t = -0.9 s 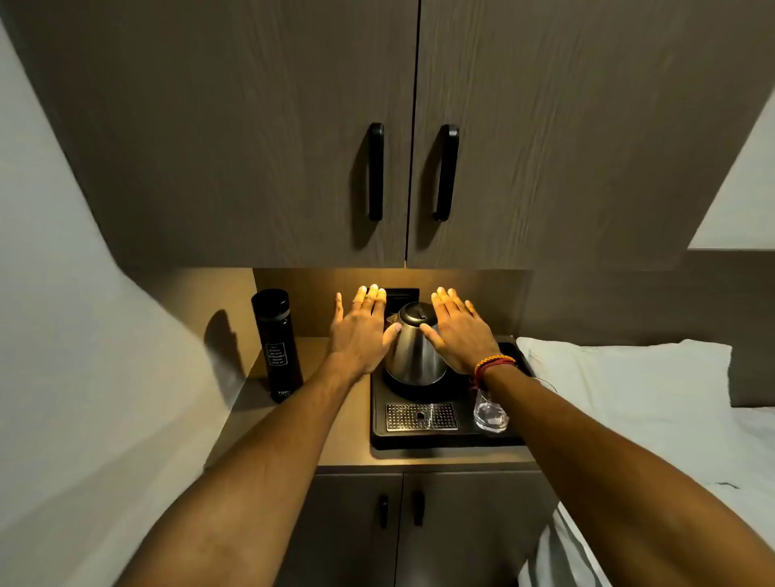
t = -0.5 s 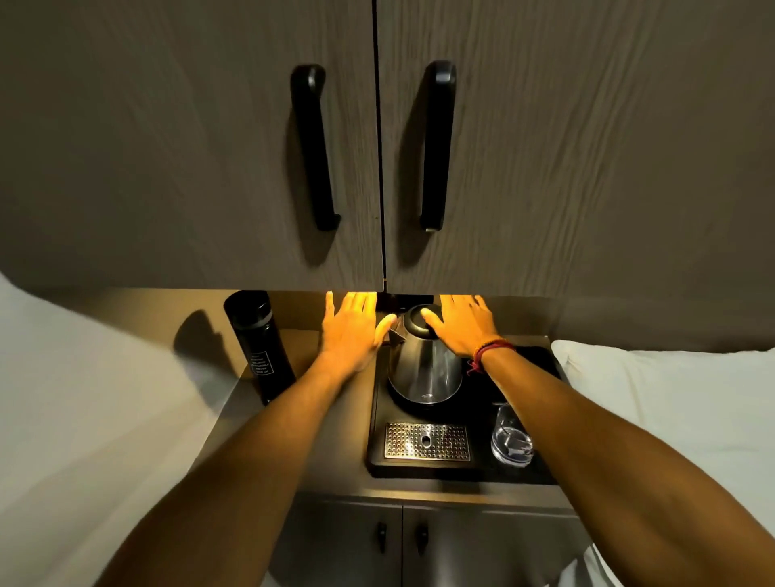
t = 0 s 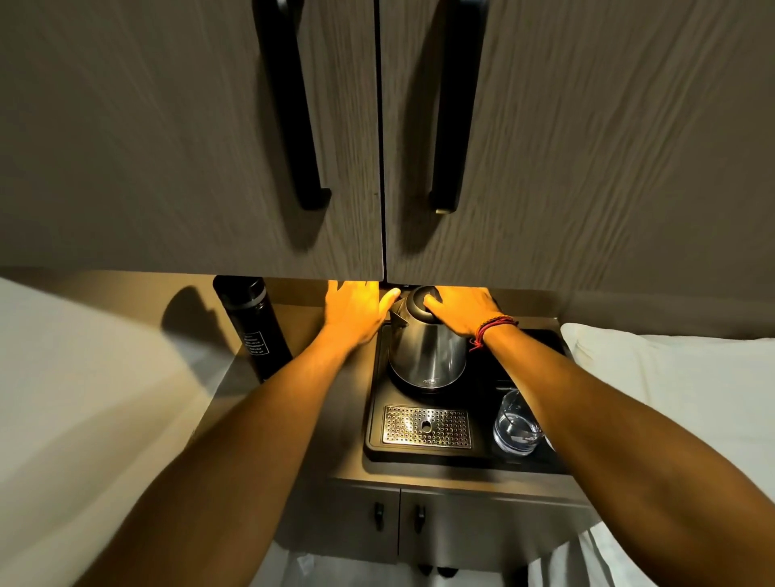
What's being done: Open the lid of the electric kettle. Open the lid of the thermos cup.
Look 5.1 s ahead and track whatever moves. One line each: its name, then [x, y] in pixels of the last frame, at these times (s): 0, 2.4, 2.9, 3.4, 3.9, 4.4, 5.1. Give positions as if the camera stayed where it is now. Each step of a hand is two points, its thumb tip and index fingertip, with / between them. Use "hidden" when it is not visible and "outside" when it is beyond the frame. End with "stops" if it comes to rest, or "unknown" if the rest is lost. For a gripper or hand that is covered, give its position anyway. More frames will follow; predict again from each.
stainless steel electric kettle: [427, 345] [332, 338] [315, 356] [305, 358] stops
round black thermos lid: [239, 288] hidden hidden hidden [226, 281] [226, 282] [217, 279]
left hand: [394, 292]/[370, 303] [270, 261]/[267, 272] [250, 270]/[240, 271] [255, 280]/[245, 285] [250, 292]/[227, 281] [234, 304]/[224, 282] [241, 288]/[222, 264]
right hand: [431, 296]/[445, 310] [379, 304]/[383, 306] [342, 305]/[356, 323] [343, 304]/[348, 307] [350, 311]/[350, 322] [343, 305]/[349, 309] [337, 305]/[347, 307]

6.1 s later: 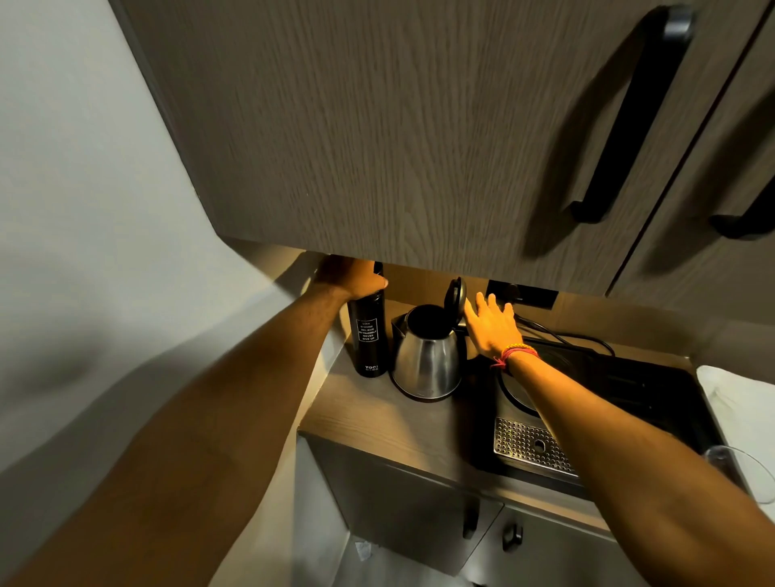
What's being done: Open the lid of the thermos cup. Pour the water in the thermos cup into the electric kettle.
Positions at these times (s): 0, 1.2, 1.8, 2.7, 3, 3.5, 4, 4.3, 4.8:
black thermos with white label: [368, 327] [368, 327] [368, 327] [364, 324] [354, 321] [367, 330] [385, 354] [388, 353] [381, 355]
round black thermos lid: [373, 270] [376, 351] [354, 393] [349, 402] stops
left hand: [382, 282]/[369, 273] [391, 363]/[379, 333] [366, 404]/[355, 374] [387, 315]/[356, 306] [378, 312]/[346, 300] [392, 321]/[369, 295] [412, 341]/[389, 308] [412, 342]/[392, 307] [404, 347]/[387, 308]
right hand: [472, 337]/[464, 297] [470, 330]/[466, 296] [469, 329]/[470, 298] [465, 326]/[468, 307] stops

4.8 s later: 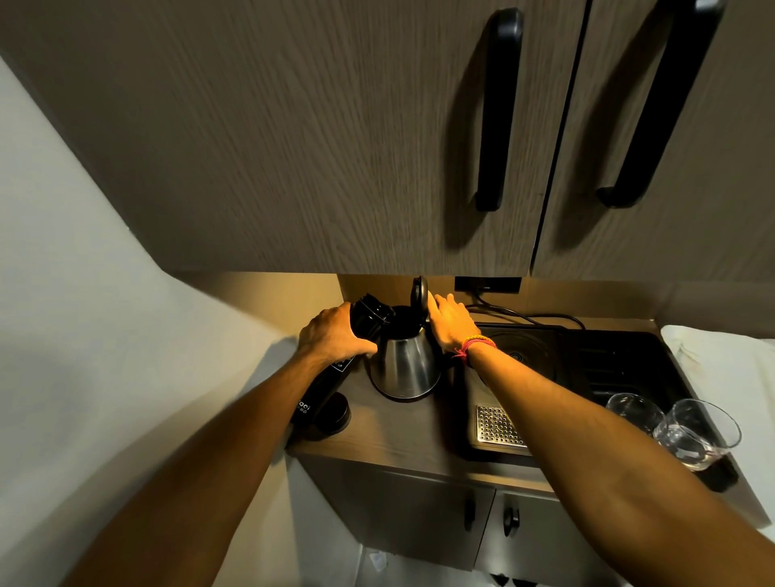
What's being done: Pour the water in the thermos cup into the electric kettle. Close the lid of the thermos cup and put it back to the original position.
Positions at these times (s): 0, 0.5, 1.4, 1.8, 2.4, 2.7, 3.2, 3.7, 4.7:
black thermos with white label: [340, 363] [337, 362] [338, 363] [337, 363] [343, 358] [347, 345] [333, 330] [335, 346] [329, 347]
round black thermos lid: [332, 414] [332, 414] [332, 414] [332, 414] [332, 414] [332, 414] [332, 414] [332, 414] [366, 352]
left hand: [375, 352]/[355, 316] [372, 355]/[353, 318] [370, 360]/[354, 326] [369, 361]/[354, 329] [377, 352]/[358, 317] [384, 331]/[358, 304] [355, 317]/[324, 298] [356, 333]/[331, 327] [386, 366]/[370, 341]
right hand: [430, 324]/[431, 292] [429, 325]/[429, 294] [429, 326]/[429, 294] [431, 326]/[430, 296] [429, 327]/[428, 295] [431, 326]/[432, 295] [433, 326]/[434, 294] [437, 318]/[437, 298] [435, 321]/[432, 324]

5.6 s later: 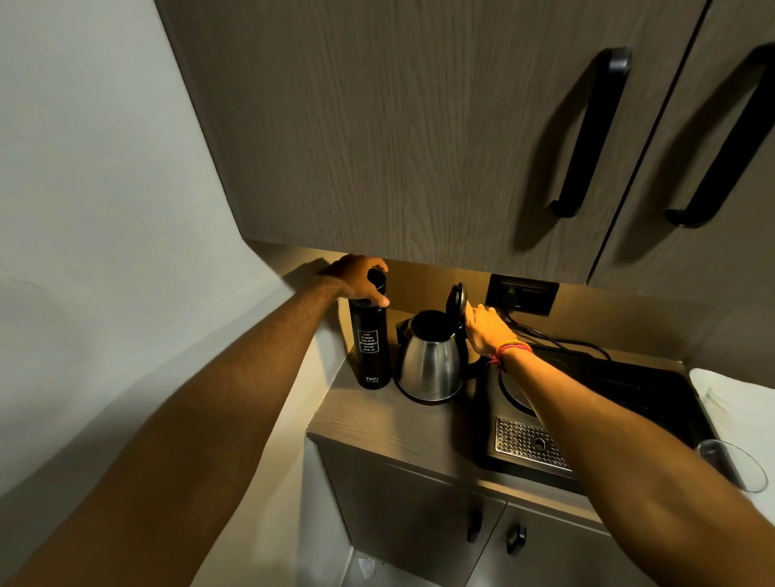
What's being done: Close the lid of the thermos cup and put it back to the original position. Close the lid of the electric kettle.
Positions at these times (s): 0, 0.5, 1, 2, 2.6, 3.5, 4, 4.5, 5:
stainless steel electric kettle: [430, 358] [430, 358] [430, 358] [430, 358] [431, 360] [430, 360] [433, 360] [444, 351] [514, 343]
left hand: [381, 300]/[379, 273] [383, 286]/[375, 271] [384, 289]/[371, 271] [391, 292]/[403, 265] [406, 333]/[418, 298] [412, 356]/[417, 306] [443, 376]/[416, 310] [459, 364]/[426, 307] [533, 354]/[502, 293]
right hand: [473, 330]/[469, 304] [474, 327]/[473, 307] [474, 327]/[473, 306] [481, 320]/[482, 295] [429, 317]/[449, 320] [436, 316]/[446, 304] [436, 339]/[460, 332] [447, 351]/[471, 324] [523, 340]/[548, 316]

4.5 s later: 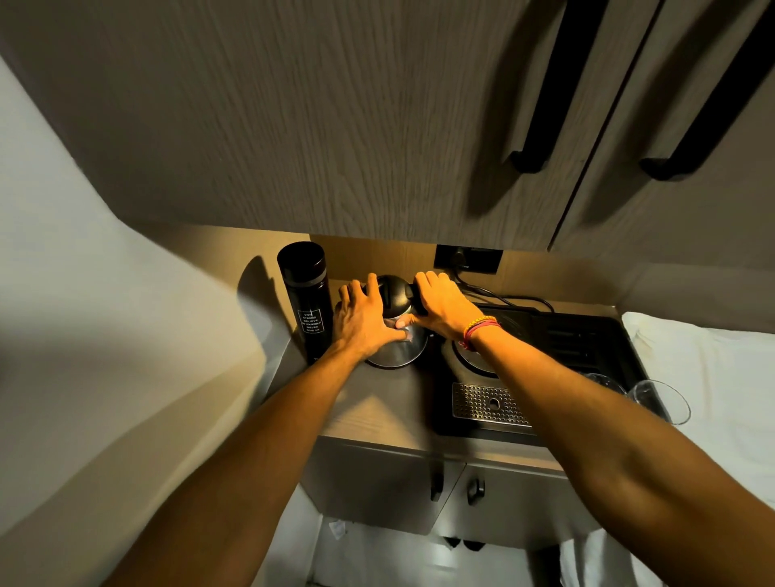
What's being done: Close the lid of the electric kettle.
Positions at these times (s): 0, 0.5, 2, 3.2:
stainless steel electric kettle: [396, 323] [468, 310] [514, 324] [513, 327]
left hand: [412, 337]/[373, 278] [487, 320]/[452, 258] [531, 334]/[503, 272] [525, 332]/[491, 259]
right hand: [399, 324]/[422, 293] [476, 306]/[499, 278] [524, 312]/[546, 289] [538, 312]/[578, 270]

